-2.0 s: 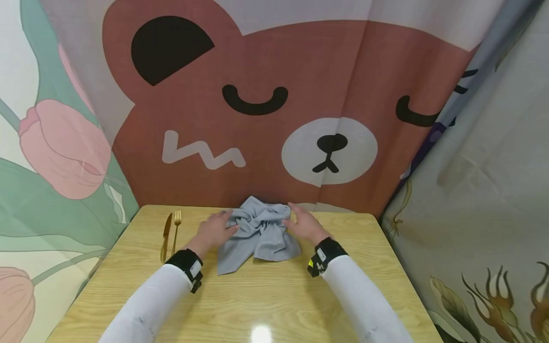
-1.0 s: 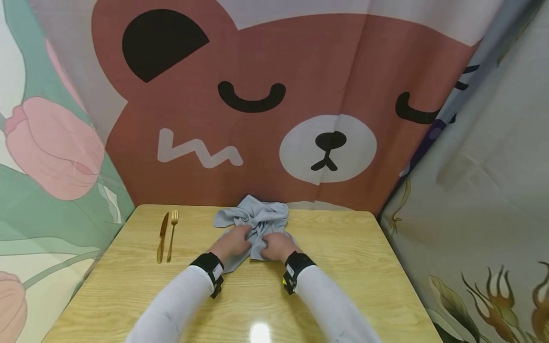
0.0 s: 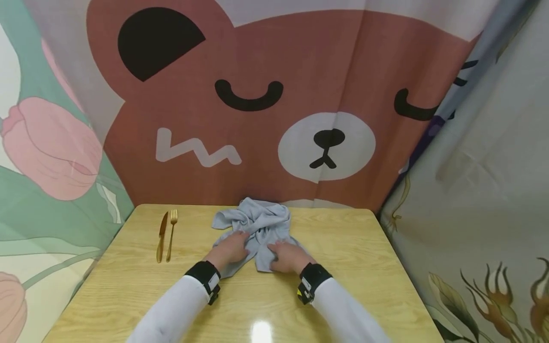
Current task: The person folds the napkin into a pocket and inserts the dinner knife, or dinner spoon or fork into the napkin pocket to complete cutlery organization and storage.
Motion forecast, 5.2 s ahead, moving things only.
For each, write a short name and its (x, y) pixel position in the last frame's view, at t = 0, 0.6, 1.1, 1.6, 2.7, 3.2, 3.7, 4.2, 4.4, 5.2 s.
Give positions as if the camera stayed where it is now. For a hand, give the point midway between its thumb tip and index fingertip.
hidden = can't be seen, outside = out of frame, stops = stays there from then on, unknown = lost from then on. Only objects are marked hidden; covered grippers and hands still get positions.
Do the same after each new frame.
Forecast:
light blue-gray cloth napkin: (258, 233) (260, 237) (263, 240) (266, 243) (268, 254) (268, 256) (269, 258) (270, 261) (268, 264) (269, 265)
left hand: (252, 243) (250, 248) (250, 252) (250, 254) (251, 263) (252, 264) (252, 268) (253, 268) (257, 253) (265, 248)
right hand: (271, 256) (276, 263) (286, 270) (292, 275) (293, 284) (292, 290) (298, 304) (290, 293) (282, 260) (277, 248)

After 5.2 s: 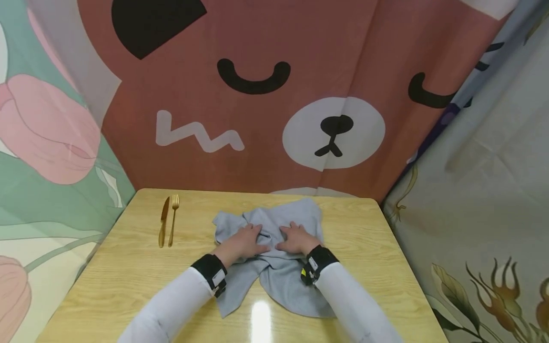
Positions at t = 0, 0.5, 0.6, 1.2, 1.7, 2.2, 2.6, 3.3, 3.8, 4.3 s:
left hand: (267, 237) (262, 236) (258, 235) (251, 242) (250, 234) (249, 224) (230, 273) (234, 302) (219, 300) (203, 297)
right hand: (280, 237) (283, 235) (284, 234) (289, 233) (285, 226) (290, 217) (330, 252) (329, 270) (341, 248) (358, 237)

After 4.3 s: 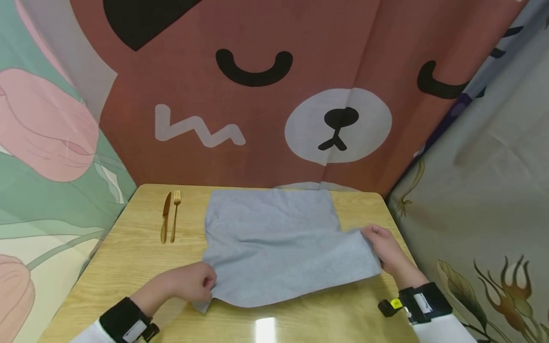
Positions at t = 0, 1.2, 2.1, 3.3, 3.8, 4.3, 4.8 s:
light blue-gray cloth napkin: (276, 248) (274, 257) stops
left hand: (205, 295) (209, 304) (237, 248) (237, 253) (235, 256) unknown
right hand: (362, 234) (359, 284) (316, 238) (317, 244) stops

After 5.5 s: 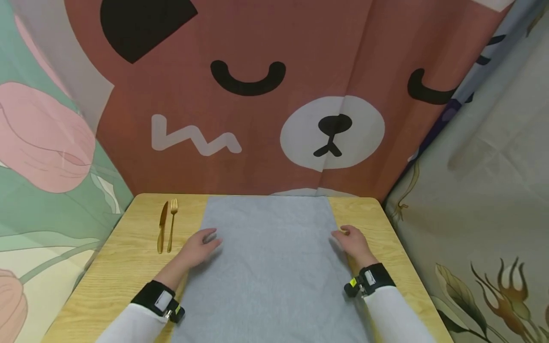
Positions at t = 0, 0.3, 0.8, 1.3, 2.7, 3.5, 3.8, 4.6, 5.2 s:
left hand: (220, 235) (206, 226) (198, 225) (199, 222) (201, 213) (208, 209) (210, 207) (211, 202) (213, 199)

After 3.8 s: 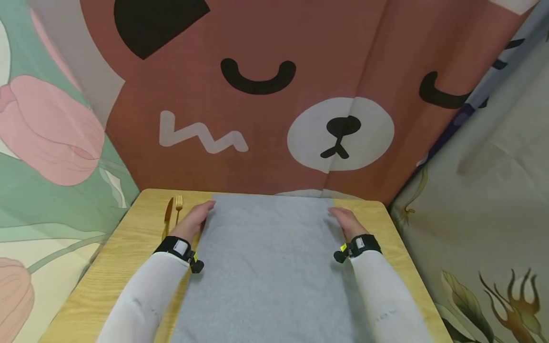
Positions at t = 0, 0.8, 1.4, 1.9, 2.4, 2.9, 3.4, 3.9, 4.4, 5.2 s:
light blue-gray cloth napkin: (273, 266) (273, 265) (273, 264) (273, 263) (273, 263) (273, 261) (274, 261) (274, 258) (273, 250) (272, 224)
left hand: (215, 205) (216, 200) (218, 197) (214, 196) (220, 194) (218, 192) (220, 187) (216, 182) (210, 174) (201, 152)
right hand: (333, 210) (332, 205) (333, 206) (334, 202) (335, 200) (339, 195) (340, 193) (340, 187) (343, 177) (350, 160)

